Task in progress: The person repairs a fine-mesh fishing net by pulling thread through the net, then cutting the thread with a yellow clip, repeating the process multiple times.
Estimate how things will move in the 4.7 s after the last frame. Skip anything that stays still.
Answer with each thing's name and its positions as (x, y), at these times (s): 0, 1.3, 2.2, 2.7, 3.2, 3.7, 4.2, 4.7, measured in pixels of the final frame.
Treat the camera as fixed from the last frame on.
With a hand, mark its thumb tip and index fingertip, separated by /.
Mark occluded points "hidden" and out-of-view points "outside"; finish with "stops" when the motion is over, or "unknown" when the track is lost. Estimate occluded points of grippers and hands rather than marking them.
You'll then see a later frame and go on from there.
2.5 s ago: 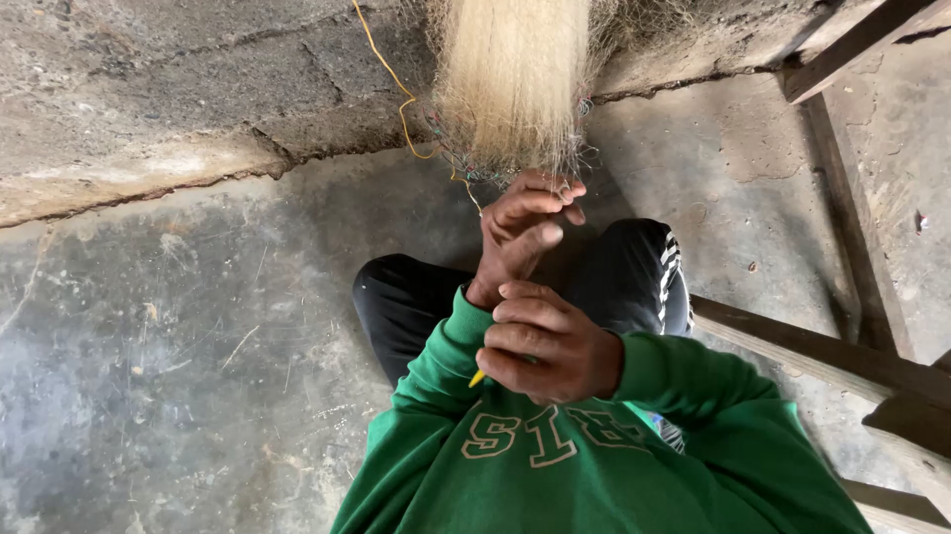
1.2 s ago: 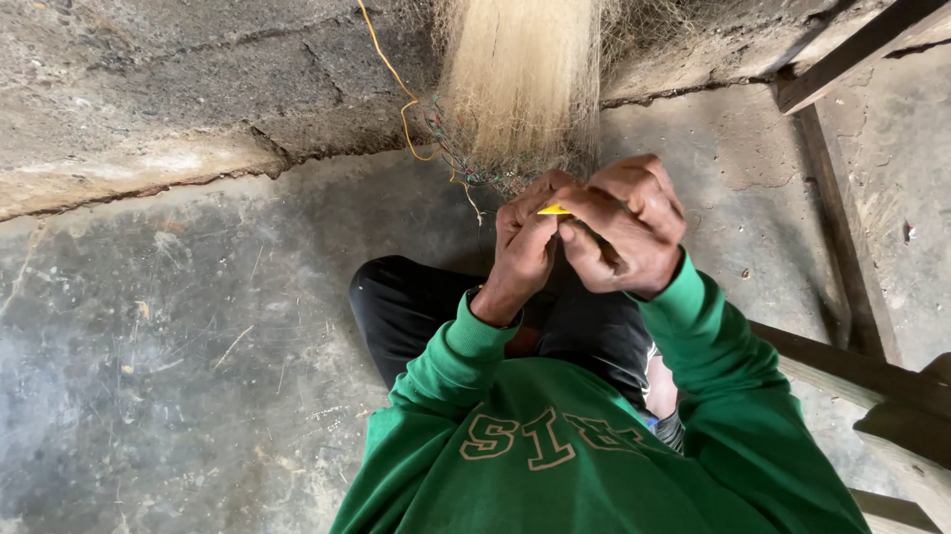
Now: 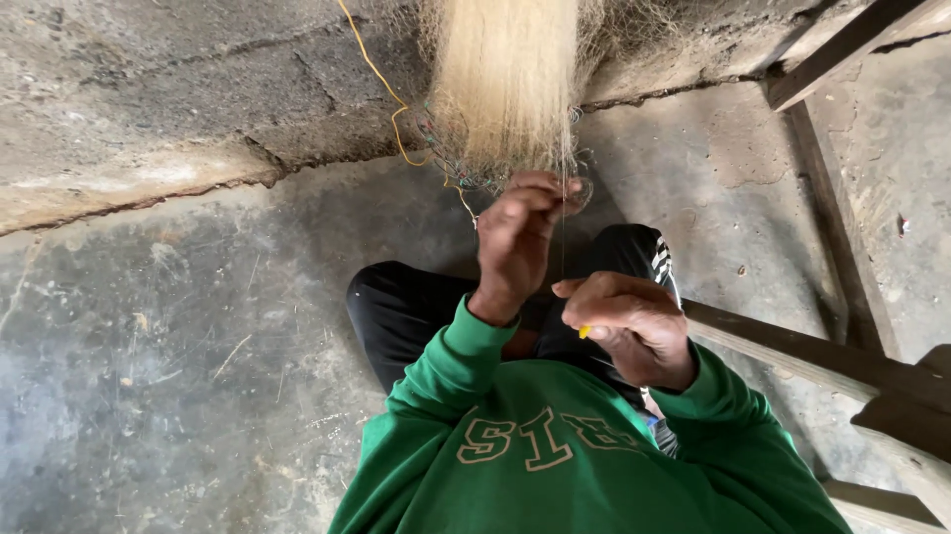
yellow netting needle: (585, 331) (594, 238) (552, 248) (494, 241) (479, 217) (569, 213) (585, 224) (617, 216)
cream fine-mesh fishing net: (505, 89) (497, 127) (476, 162) (466, 169) (475, 120) (559, 58) (563, 44) (556, 51)
left hand: (516, 205)/(554, 208) (424, 269)/(430, 251) (389, 262)/(394, 245) (354, 267)/(351, 253) (303, 254)/(283, 247) (431, 214)/(420, 204) (532, 231)/(570, 232) (539, 186)/(562, 184)
right hand: (592, 330)/(571, 324) (602, 238)/(586, 250) (562, 249)/(548, 242) (431, 265)/(438, 223) (424, 230)/(430, 224) (522, 221)/(522, 217) (535, 215)/(535, 214) (572, 210)/(576, 209)

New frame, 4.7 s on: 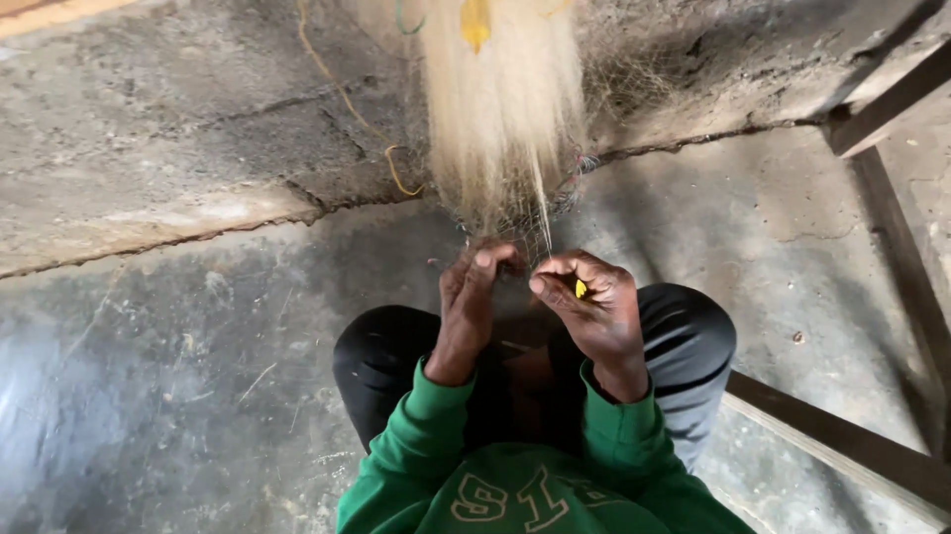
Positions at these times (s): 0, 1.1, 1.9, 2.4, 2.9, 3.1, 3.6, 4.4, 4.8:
yellow netting needle: (580, 288) (527, 300) (524, 296) (496, 304) (496, 295) (485, 304) (414, 362) (433, 296) (418, 314)
cream fine-mesh fishing net: (505, 119) (464, 134) (471, 130) (464, 132) (466, 135) (460, 130) (465, 133) stops
left hand: (487, 254)/(518, 252) (490, 261)/(499, 241) (416, 261)/(432, 258) (385, 267)/(400, 268) (364, 270)/(379, 265) (354, 268)/(382, 270) (370, 274)/(389, 269) (397, 278)/(417, 279) (428, 279)/(445, 289)
right hand: (530, 279)/(535, 278) (473, 280)/(481, 282) (479, 281)/(484, 283) (451, 287)/(458, 281) (488, 312)/(482, 300) (484, 318)/(471, 320) (412, 366)/(398, 350) (437, 293)/(432, 293) (405, 315)/(409, 298)

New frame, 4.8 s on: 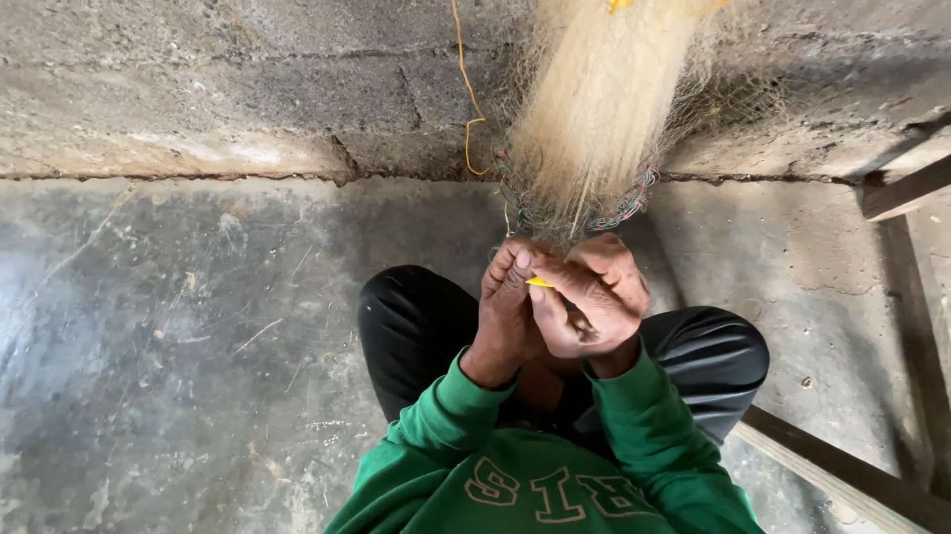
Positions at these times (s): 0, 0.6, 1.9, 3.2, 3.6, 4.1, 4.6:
yellow netting needle: (541, 282) (585, 403) (511, 452) (554, 258) (540, 259) (551, 256) (544, 426)
cream fine-mesh fishing net: (602, 116) (603, 117) (618, 106) (605, 108) (601, 109) (605, 107) (609, 119)
left hand: (523, 253)/(536, 267) (533, 263)/(518, 257) (517, 276)/(484, 269) (512, 266)/(475, 274) (528, 270)/(492, 269) (539, 258)/(501, 265) (525, 266)/(492, 253)
right hand: (530, 280)/(532, 265) (566, 404)/(571, 386) (512, 442)/(508, 429) (566, 257)/(556, 255) (547, 257)/(545, 252) (537, 258)/(527, 247) (525, 412)/(526, 396)

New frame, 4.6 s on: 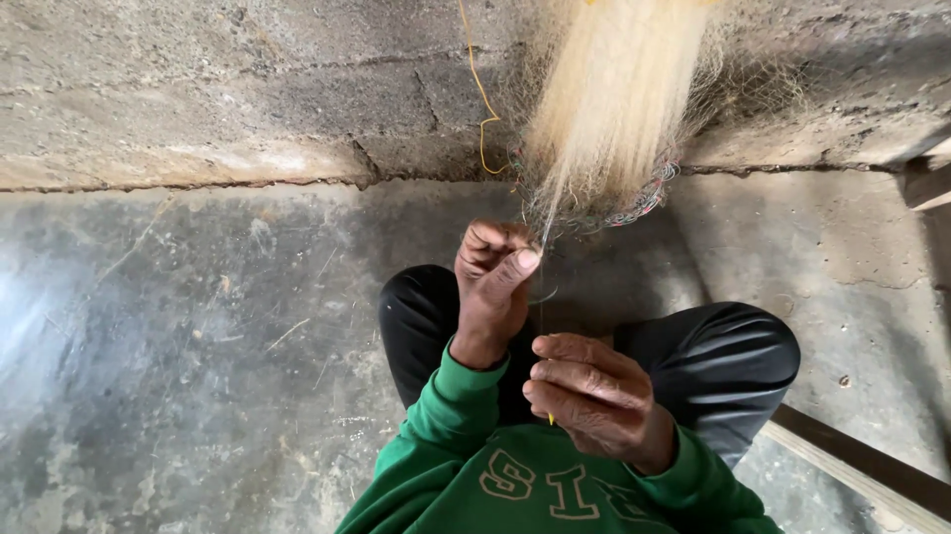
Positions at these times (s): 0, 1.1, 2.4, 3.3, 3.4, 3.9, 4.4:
yellow netting needle: (551, 417) (570, 280) (677, 239) (602, 289) (599, 290) (656, 345) (572, 288)
left hand: (533, 260)/(500, 249) (536, 298)/(516, 254) (532, 269)/(524, 237) (513, 263)/(501, 251) (516, 261)/(503, 255) (498, 260)/(486, 255) (529, 265)/(519, 256)
right hand: (533, 403)/(532, 387) (576, 284)/(575, 278) (677, 248)/(667, 244) (561, 288)/(567, 293) (562, 289)/(568, 292) (658, 355)/(620, 352) (567, 293)/(569, 277)

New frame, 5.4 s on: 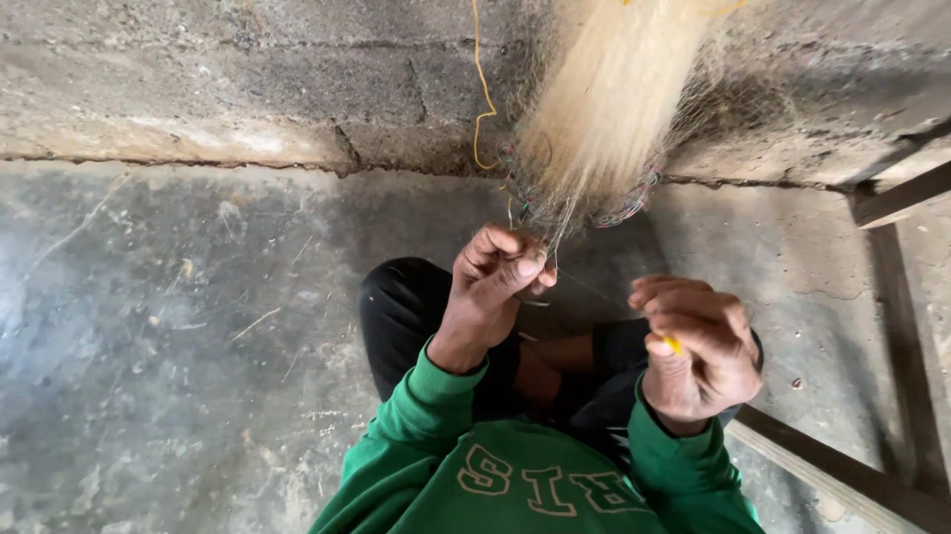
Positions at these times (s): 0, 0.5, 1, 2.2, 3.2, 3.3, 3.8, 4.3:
yellow netting needle: (673, 344) (574, 376) (576, 266) outside (560, 283) (562, 289) (557, 294) (832, 369)
cream fine-mesh fishing net: (606, 111) (622, 109) (609, 107) (611, 116) (601, 124) (606, 122) (616, 117) (630, 107)
left hand: (534, 266)/(512, 262) (568, 304)/(530, 267) (530, 267)/(532, 279) (540, 295)/(532, 266) (544, 300)/(534, 253) (547, 300)/(539, 252) (548, 294)/(545, 247) (510, 268)/(508, 238)
right hand: (656, 344)/(657, 328) (581, 371)/(577, 355) (586, 268)/(582, 268) outside/(518, 521) (575, 284)/(564, 282) (577, 288)/(570, 288) (547, 305)/(537, 295) (948, 415)/outside

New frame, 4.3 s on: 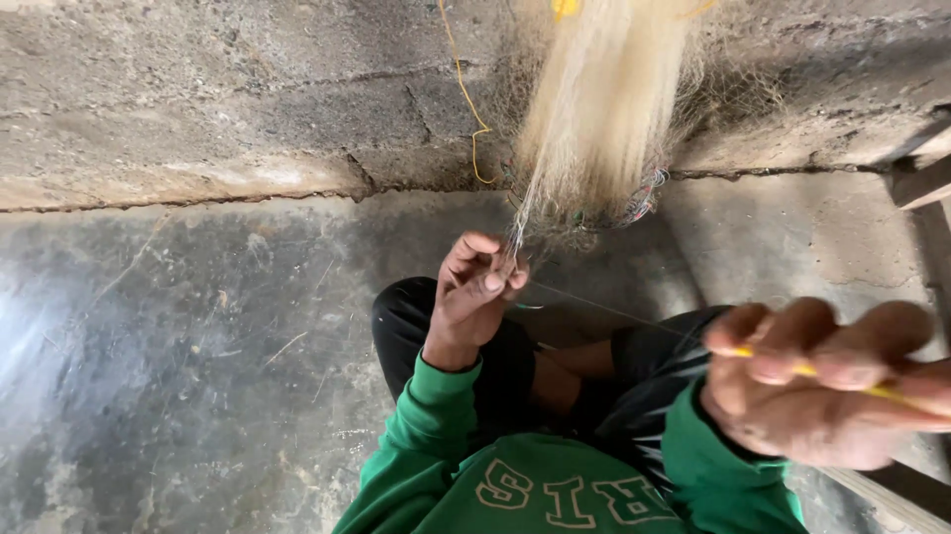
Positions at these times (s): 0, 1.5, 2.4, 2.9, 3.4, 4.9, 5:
yellow netting needle: (817, 372) (567, 252) (563, 275) (727, 401) (645, 302) (548, 355) (616, 445)
cream fine-mesh fishing net: (602, 116) (593, 113) (575, 125) (559, 142) (572, 153) (552, 151) (551, 156)
left hand: (497, 283)/(495, 253) (475, 267)/(477, 260) (514, 281)/(518, 275) (489, 270)/(494, 269) (499, 273)/(501, 260) (534, 275)/(535, 266) (513, 271)/(511, 259)
right hand: (948, 418)/(935, 388) (568, 250)/(592, 265) (560, 278)/(578, 245) (755, 424)/(740, 423) (643, 309)/(624, 306) (520, 358)/(543, 359) (588, 420)/(635, 431)

